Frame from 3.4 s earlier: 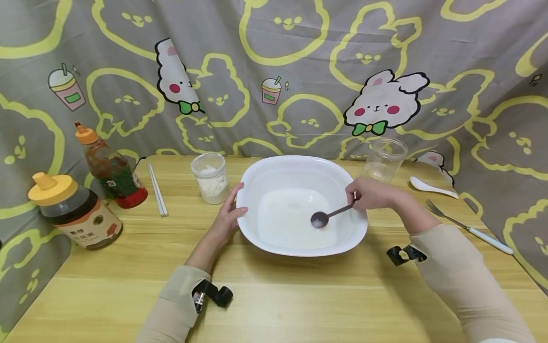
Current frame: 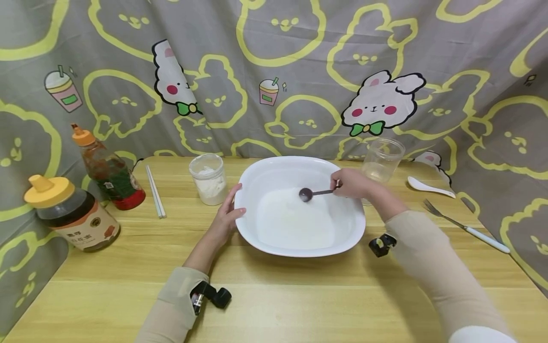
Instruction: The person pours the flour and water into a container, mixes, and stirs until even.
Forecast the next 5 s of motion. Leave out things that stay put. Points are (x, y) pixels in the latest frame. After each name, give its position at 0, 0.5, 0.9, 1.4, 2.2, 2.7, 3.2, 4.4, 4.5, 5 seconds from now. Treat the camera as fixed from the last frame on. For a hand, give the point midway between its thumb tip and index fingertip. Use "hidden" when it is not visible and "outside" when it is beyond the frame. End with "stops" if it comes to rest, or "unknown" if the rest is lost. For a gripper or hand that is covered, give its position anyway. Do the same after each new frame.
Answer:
long dark brown spoon: (319, 192) (284, 219) (321, 233) (330, 197) (307, 231) (329, 198) (286, 212) (293, 202) (286, 210) (328, 229)
right hand: (336, 193) (305, 220) (343, 225) (346, 197) (329, 224) (346, 197) (307, 212) (312, 204) (307, 211) (348, 216)

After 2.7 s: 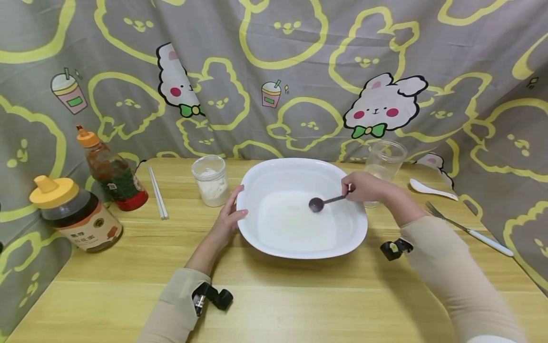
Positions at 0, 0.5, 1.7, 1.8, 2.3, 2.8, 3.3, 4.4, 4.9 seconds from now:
long dark brown spoon: (330, 200) (288, 213) (295, 203) (288, 212) (330, 231) (317, 196) (292, 229) (303, 222) (329, 201)
right hand: (348, 198) (309, 213) (314, 205) (309, 212) (350, 217) (335, 197) (315, 225) (327, 218) (347, 200)

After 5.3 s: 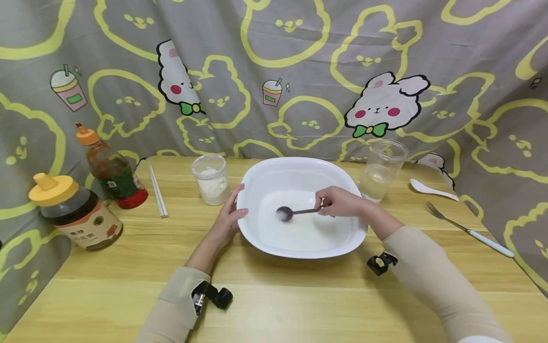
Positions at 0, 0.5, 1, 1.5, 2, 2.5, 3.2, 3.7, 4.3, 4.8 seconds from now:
long dark brown spoon: (300, 212) (323, 202) (334, 213) (310, 227) (318, 204) (324, 221) (300, 219) (329, 203) (318, 205) (340, 181)
right hand: (322, 212) (338, 206) (350, 211) (333, 223) (332, 210) (344, 217) (324, 220) (345, 205) (334, 208) (358, 192)

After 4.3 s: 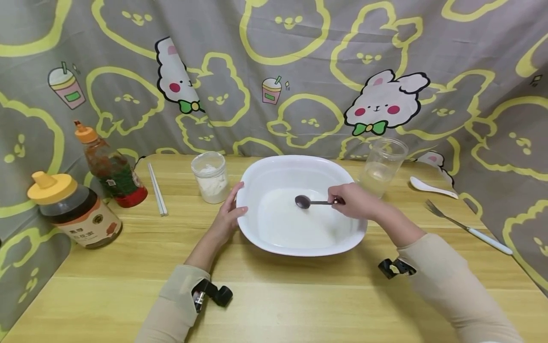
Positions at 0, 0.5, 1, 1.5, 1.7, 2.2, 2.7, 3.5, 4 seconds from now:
long dark brown spoon: (318, 203) (339, 180) (370, 168) (407, 194) (407, 206) (397, 219) (394, 222) stops
right hand: (333, 206) (358, 190) (399, 189) (436, 215) (436, 224) (424, 235) (419, 236) (414, 235) (413, 235)

